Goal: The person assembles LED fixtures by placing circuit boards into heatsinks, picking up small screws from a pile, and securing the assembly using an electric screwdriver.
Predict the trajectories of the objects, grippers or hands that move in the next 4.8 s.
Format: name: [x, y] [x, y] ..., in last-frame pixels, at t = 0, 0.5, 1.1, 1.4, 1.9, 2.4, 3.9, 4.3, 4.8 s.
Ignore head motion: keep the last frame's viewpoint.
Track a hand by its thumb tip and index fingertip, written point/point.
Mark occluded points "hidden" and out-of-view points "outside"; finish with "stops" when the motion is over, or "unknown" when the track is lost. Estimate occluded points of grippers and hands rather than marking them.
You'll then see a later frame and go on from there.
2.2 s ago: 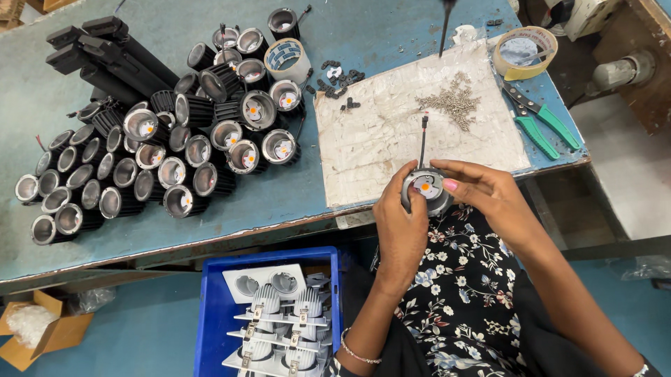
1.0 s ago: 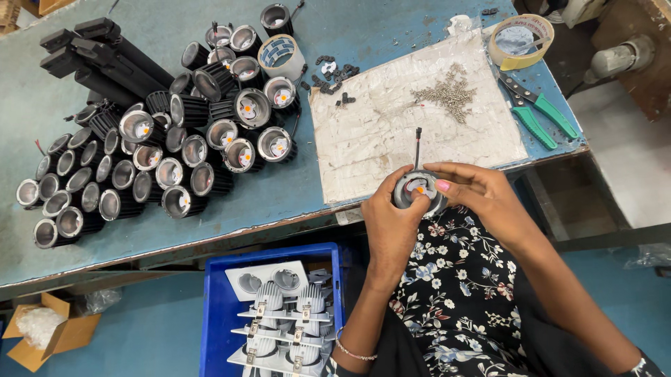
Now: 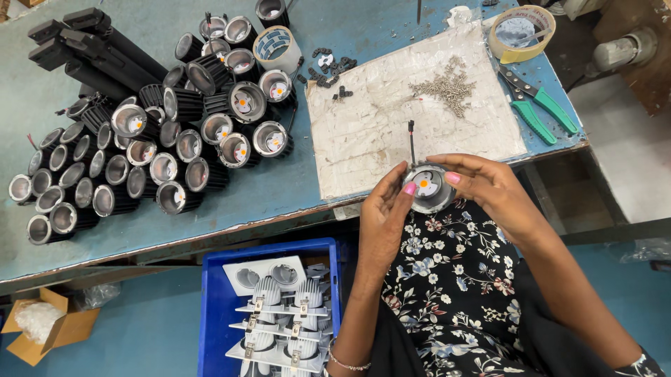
black finned LED heatsink with wire: [429, 188] [416, 169] [413, 161] [409, 149] [404, 145] [409, 144] stops
small black plastic cable clip: [346, 93] [346, 93] [346, 93] [346, 93] [346, 93] [346, 93] [346, 93] [339, 82] [397, 78]
left hand: [411, 185]/[406, 163] [430, 186]/[399, 138] [440, 177]/[390, 121] [426, 167]/[392, 114] [420, 161]/[394, 129] [419, 162]/[413, 139] stops
right hand: [449, 178]/[430, 163] [432, 198]/[426, 152] [408, 145]/[405, 138] [418, 131]/[418, 126] [415, 160]/[418, 150] [425, 170]/[424, 156] [371, 41]/[370, 30] [339, 84]/[331, 77] [393, 80]/[397, 74]

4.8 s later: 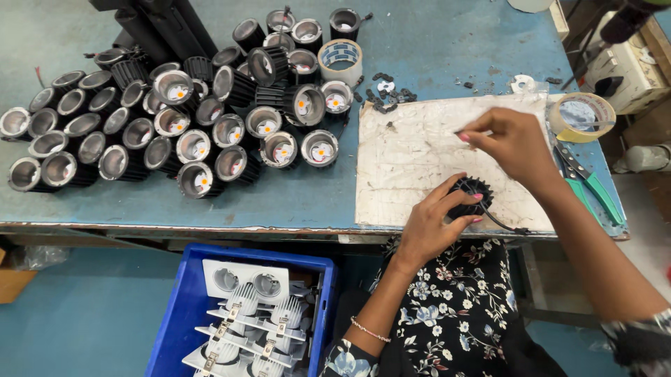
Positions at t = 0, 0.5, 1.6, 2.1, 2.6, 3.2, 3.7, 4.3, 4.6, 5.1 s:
small black plastic cable clip: [459, 134] [477, 187] [469, 191] [471, 188] [473, 190] hidden hidden hidden hidden hidden
left hand: [478, 220]/[475, 199] [476, 222]/[473, 204] [466, 202]/[471, 186] [467, 196]/[469, 190] stops
right hand: [465, 137]/[468, 132] [490, 194]/[490, 183] [486, 207]/[481, 198] [489, 206]/[478, 191] [491, 208]/[482, 196] [496, 132]/[494, 126] [497, 129]/[500, 127] [518, 107]/[514, 103] [517, 126]/[518, 121] [506, 132]/[510, 129]

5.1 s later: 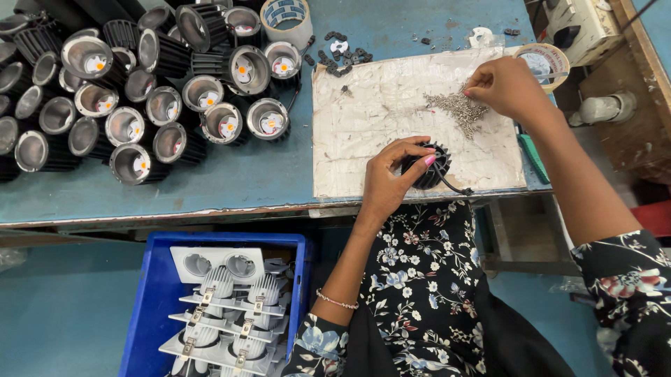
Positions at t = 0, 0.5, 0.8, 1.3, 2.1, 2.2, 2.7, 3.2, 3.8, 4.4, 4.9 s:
green electric screwdriver: [640, 15] [640, 15] [640, 15] [640, 15] outside outside outside outside [570, 45] [547, 48] [545, 47]
small silver screw: [464, 92] [477, 79] [487, 23] [477, 31] [525, 30] [527, 35] [521, 56] [503, 85] [443, 154] stops
left hand: [429, 159]/[432, 153] [429, 160]/[432, 154] [432, 160]/[434, 155] [432, 160]/[434, 154] [432, 160]/[433, 154] [432, 160]/[434, 154] [431, 160]/[433, 153] [431, 161]/[432, 153] [430, 163]/[431, 153] [430, 161]/[431, 152] [438, 180]/[431, 154]
right hand: [468, 94]/[472, 90] [479, 71]/[482, 69] [496, 17]/[494, 15] [483, 25]/[487, 23] [532, 25]/[545, 29] [531, 30]/[546, 36] [551, 22]/[565, 5] outside [568, 17]/[551, 24] [551, 22]/[536, 33] [547, 17]/[531, 35]

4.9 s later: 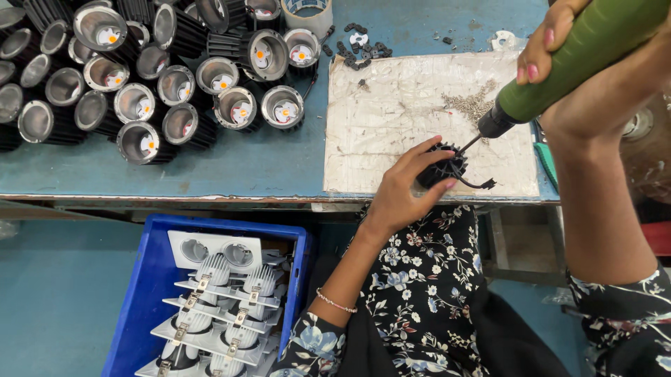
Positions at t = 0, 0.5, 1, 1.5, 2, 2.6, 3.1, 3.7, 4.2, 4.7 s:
black finned LED heatsink with wire: [441, 168] [442, 165] [443, 166] [441, 165] [440, 166] [442, 166] [443, 165] [453, 176] stops
green electric screwdriver: [579, 54] [579, 51] [593, 48] [594, 47] [584, 51] [578, 54] [634, 44] outside outside outside
left hand: [452, 184]/[448, 155] [456, 187]/[447, 156] [458, 188]/[450, 156] [456, 187]/[447, 158] [456, 187]/[447, 157] [457, 188]/[447, 157] [457, 186]/[446, 154] [488, 129]/[492, 124] [490, 125]/[492, 127] [519, 100]/[514, 96]
right hand: [597, 20]/[573, 38] [599, 14]/[574, 38] outside/[587, 32] outside/[592, 35] outside/[585, 43] [588, 6]/[574, 43] outside/[648, 30] outside outside outside

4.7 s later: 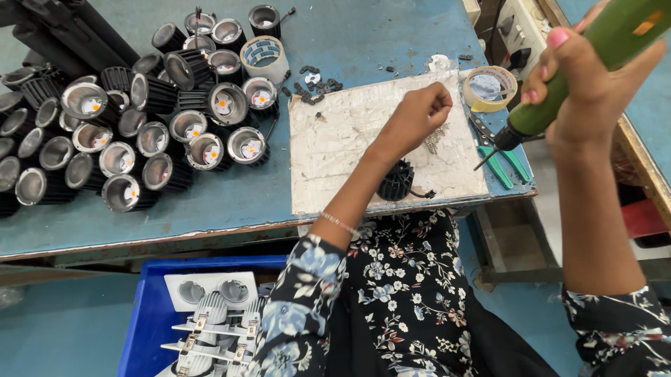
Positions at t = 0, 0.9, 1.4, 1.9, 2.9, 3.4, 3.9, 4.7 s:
green electric screwdriver: [587, 65] [538, 71] [540, 72] [532, 80] [550, 65] [519, 85] [490, 89] [468, 79]
small silver screw: [447, 107] [425, 169] [423, 171] [425, 167] [424, 169] [415, 174] [405, 171] [397, 168]
left hand: [448, 111]/[445, 108] [428, 177]/[420, 170] [422, 175]/[422, 142] [425, 172]/[417, 141] [410, 211]/[385, 139] [412, 205]/[405, 173] [410, 205]/[401, 172] [416, 205]/[402, 172]
right hand: [559, 40]/[581, 40] [552, 36]/[551, 59] [559, 35]/[553, 64] [555, 38]/[547, 72] [562, 13]/[556, 57] [539, 33]/[531, 77] [496, 45]/[494, 94] [454, 46]/[453, 69]

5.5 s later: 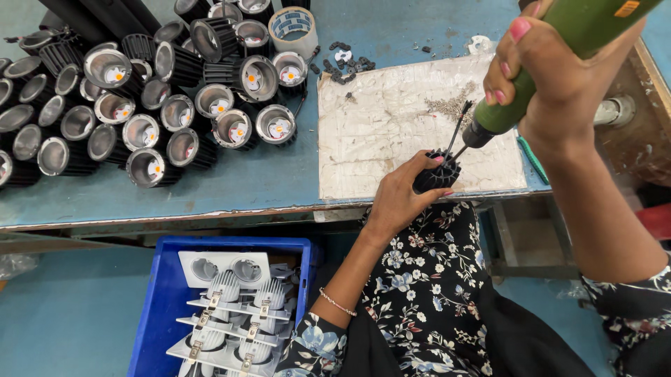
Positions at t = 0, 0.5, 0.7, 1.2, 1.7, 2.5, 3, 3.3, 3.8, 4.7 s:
green electric screwdriver: [550, 52] [546, 53] [546, 52] [553, 50] [549, 49] [551, 50] [555, 50] [552, 54] [545, 57] [533, 51]
left hand: [451, 193]/[435, 158] [451, 192]/[434, 161] [451, 192]/[433, 161] [451, 193]/[433, 162] [453, 193]/[423, 149] stops
right hand: [522, 24]/[538, 30] [516, 27]/[529, 36] [516, 30]/[530, 37] [520, 28]/[536, 30] [533, 8]/[537, 21] [533, 16]/[540, 16] [543, 18]/[544, 23] [555, 20]/[548, 49] [548, 19]/[543, 35] [529, 38]/[521, 19]

